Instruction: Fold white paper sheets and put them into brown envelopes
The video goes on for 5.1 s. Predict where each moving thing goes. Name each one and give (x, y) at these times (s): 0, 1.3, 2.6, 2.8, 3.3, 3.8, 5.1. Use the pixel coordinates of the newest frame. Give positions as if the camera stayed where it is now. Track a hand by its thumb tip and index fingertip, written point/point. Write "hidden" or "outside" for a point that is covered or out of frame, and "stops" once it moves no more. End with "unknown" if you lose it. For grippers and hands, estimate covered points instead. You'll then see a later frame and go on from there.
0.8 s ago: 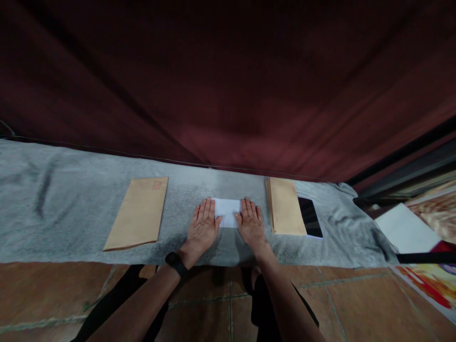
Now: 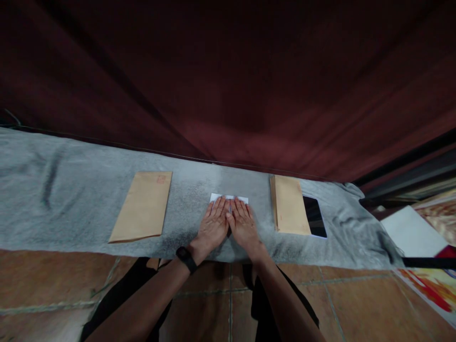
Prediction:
left hand: (225, 218)/(229, 203) (218, 213)/(214, 197) (219, 214)/(215, 199) (215, 210)/(215, 198) (213, 206)/(211, 193) (218, 199)/(215, 188) (213, 203)/(217, 193)
right hand: (229, 216)/(231, 203) (242, 213)/(244, 199) (235, 219)/(240, 203) (227, 224)/(230, 207) (224, 225)/(228, 208) (236, 214)/(232, 201) (248, 217)/(247, 222)

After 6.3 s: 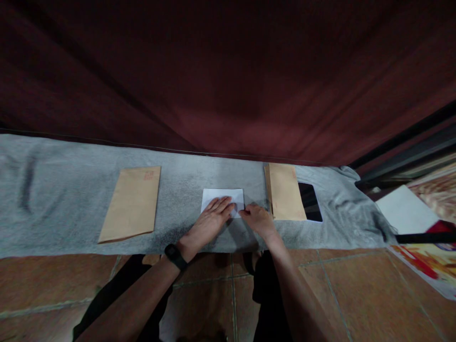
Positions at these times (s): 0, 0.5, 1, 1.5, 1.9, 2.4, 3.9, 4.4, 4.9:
left hand: (228, 217)/(237, 208) (228, 213)/(231, 196) (223, 208)/(225, 193) (221, 208)/(219, 192) (215, 208)/(210, 192) (229, 216)/(226, 198) (212, 206)/(210, 192) (211, 208)/(210, 196) (227, 212)/(225, 197)
right hand: (241, 212)/(243, 216) (222, 204)/(222, 191) (225, 206)/(228, 193) (230, 207)/(235, 191) (235, 205)/(241, 191) (244, 202)/(243, 196) (247, 196)/(246, 187) (218, 214)/(221, 199) (229, 213)/(228, 197)

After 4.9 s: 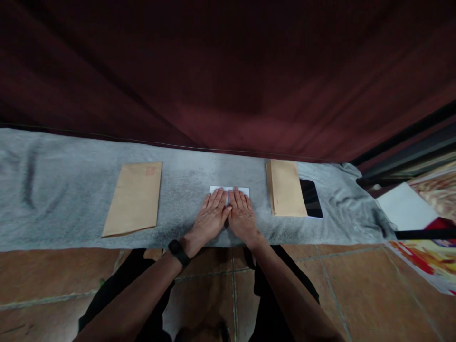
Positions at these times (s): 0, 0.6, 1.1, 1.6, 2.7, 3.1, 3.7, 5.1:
left hand: (228, 208)/(226, 193) (224, 207)/(219, 191) (214, 205)/(213, 190) (229, 215)/(231, 199) (214, 209)/(215, 192) (228, 209)/(230, 193) (231, 210)/(230, 194) (223, 210)/(225, 194)
right hand: (230, 209)/(230, 193) (238, 203)/(243, 190) (245, 203)/(249, 190) (233, 207)/(232, 194) (248, 201)/(250, 188) (232, 209)/(228, 195) (237, 205)/(235, 192) (231, 207)/(230, 194)

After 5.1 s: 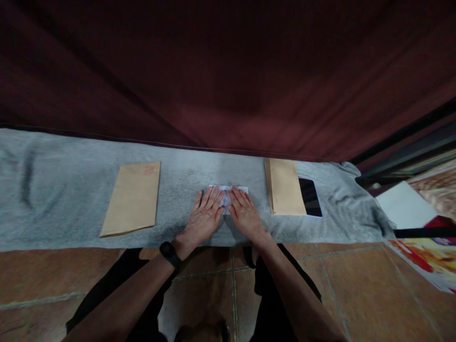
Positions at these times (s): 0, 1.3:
right hand: (230, 206)/(228, 193) (237, 202)/(240, 189)

